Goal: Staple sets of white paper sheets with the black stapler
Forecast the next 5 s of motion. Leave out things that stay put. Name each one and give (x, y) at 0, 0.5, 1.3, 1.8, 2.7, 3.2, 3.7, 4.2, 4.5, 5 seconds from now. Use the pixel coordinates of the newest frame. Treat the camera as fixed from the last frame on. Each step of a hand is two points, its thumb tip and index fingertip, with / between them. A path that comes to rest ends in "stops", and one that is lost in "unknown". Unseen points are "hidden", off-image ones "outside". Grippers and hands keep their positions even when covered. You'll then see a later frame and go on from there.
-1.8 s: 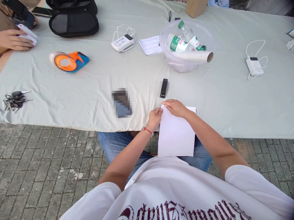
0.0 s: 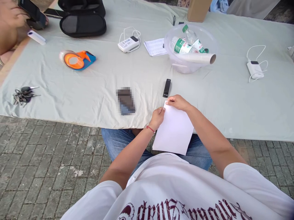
stack of white paper sheets: (175, 128) (174, 125) (170, 121) (169, 121) (169, 120) (169, 120) (177, 121) (176, 128) (181, 130) (188, 130)
left hand: (165, 108)/(166, 112) (164, 106)/(164, 109) (165, 101)/(163, 101) (165, 100)/(164, 100) (164, 100)/(163, 99) (164, 100)/(163, 100) (164, 111)/(162, 114) (159, 112)/(160, 114) (171, 129)/(168, 127) (164, 123)/(163, 120)
right hand: (166, 103)/(167, 106) (171, 101)/(173, 103) (170, 94)/(172, 96) (159, 83)/(158, 78) (159, 85)/(157, 82) (164, 75)/(163, 74) (199, 146)/(196, 142) (189, 137)/(189, 136) (194, 137)/(191, 135) (204, 139)/(203, 136)

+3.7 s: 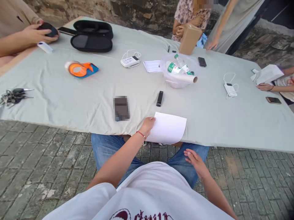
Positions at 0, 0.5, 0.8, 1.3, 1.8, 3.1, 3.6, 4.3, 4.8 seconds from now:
stack of white paper sheets: (168, 128) (167, 136) (172, 137) (178, 138) (174, 136) (175, 135) (178, 135) (177, 136) (167, 131)
left hand: (156, 119)/(155, 121) (152, 120)/(153, 122) (162, 135)/(160, 134) (156, 130)/(155, 128) (160, 130)/(157, 129) unknown
right hand: (188, 153)/(185, 150) (179, 144)/(179, 144) (183, 144)/(181, 143) (192, 146)/(192, 144) (186, 143)/(184, 141) (189, 143)/(189, 140) (194, 144)/(193, 139) (196, 140)/(194, 141) (182, 142)/(179, 142)

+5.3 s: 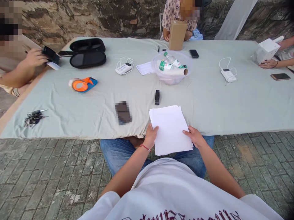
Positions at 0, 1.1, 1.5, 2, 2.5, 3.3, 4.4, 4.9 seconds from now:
stack of white paper sheets: (170, 130) (178, 103) (175, 106) (176, 114) (169, 122) (176, 138) stops
left hand: (159, 126)/(156, 124) (161, 112)/(161, 102) (163, 115)/(162, 105) (164, 117)/(164, 111) unknown
right hand: (183, 130)/(183, 130) (187, 105)/(187, 103) (182, 112)/(180, 102) (182, 113)/(178, 107) (183, 115)/(180, 110) (194, 133)/(192, 135) (166, 116)/(164, 118) (166, 114)/(166, 116)

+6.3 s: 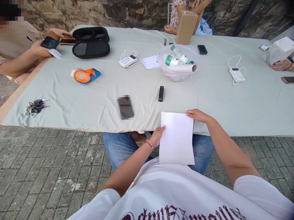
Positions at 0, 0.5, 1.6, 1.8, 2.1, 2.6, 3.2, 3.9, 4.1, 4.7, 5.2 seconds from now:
stack of white paper sheets: (177, 138) (177, 139) (178, 139) (178, 139) (177, 138) (176, 138) (172, 133) (175, 126) stops
left hand: (166, 125)/(168, 128) (167, 125)/(169, 128) (169, 127)/(170, 127) (168, 127)/(170, 128) (166, 127)/(169, 128) (166, 132)/(168, 129) (163, 127)/(164, 124) (161, 105)/(160, 108) (162, 106)/(162, 108) stops
right hand: (186, 115)/(185, 117) (189, 114)/(189, 116) (190, 122)/(186, 121) (189, 123)/(186, 122) (192, 122)/(189, 121) (191, 121)/(187, 120) (184, 133)/(180, 133) (185, 129)/(181, 129) (186, 129)/(182, 128) (169, 102)/(165, 99) (163, 104)/(158, 102)

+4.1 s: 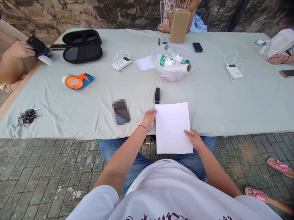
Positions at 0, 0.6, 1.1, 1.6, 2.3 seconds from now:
stack of white paper sheets: (174, 128) (172, 129) (171, 130) (168, 133) (167, 131)
right hand: (184, 131)/(181, 130) (166, 105)/(161, 101) (159, 107)/(155, 105) (158, 107)/(159, 108) (160, 104)/(160, 106)

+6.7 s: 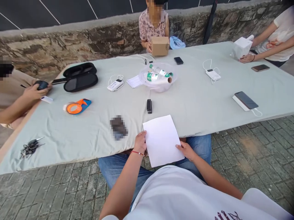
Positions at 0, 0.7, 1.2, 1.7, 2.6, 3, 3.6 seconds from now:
stack of white paper sheets: (163, 141) (173, 138) (176, 135) (171, 132) (173, 133) (169, 134) (167, 134)
left hand: (148, 130)/(147, 131) (157, 139)/(158, 139) (156, 140)/(154, 139) (154, 137)/(150, 136) (154, 134)/(153, 134) (154, 134)/(147, 131) (151, 132)/(151, 131)
right hand: (177, 145)/(174, 144) (187, 141)/(186, 140) (194, 139)/(191, 138) (194, 137)/(192, 136) (194, 132)/(194, 133) (187, 132)/(185, 133) (185, 132)/(185, 135)

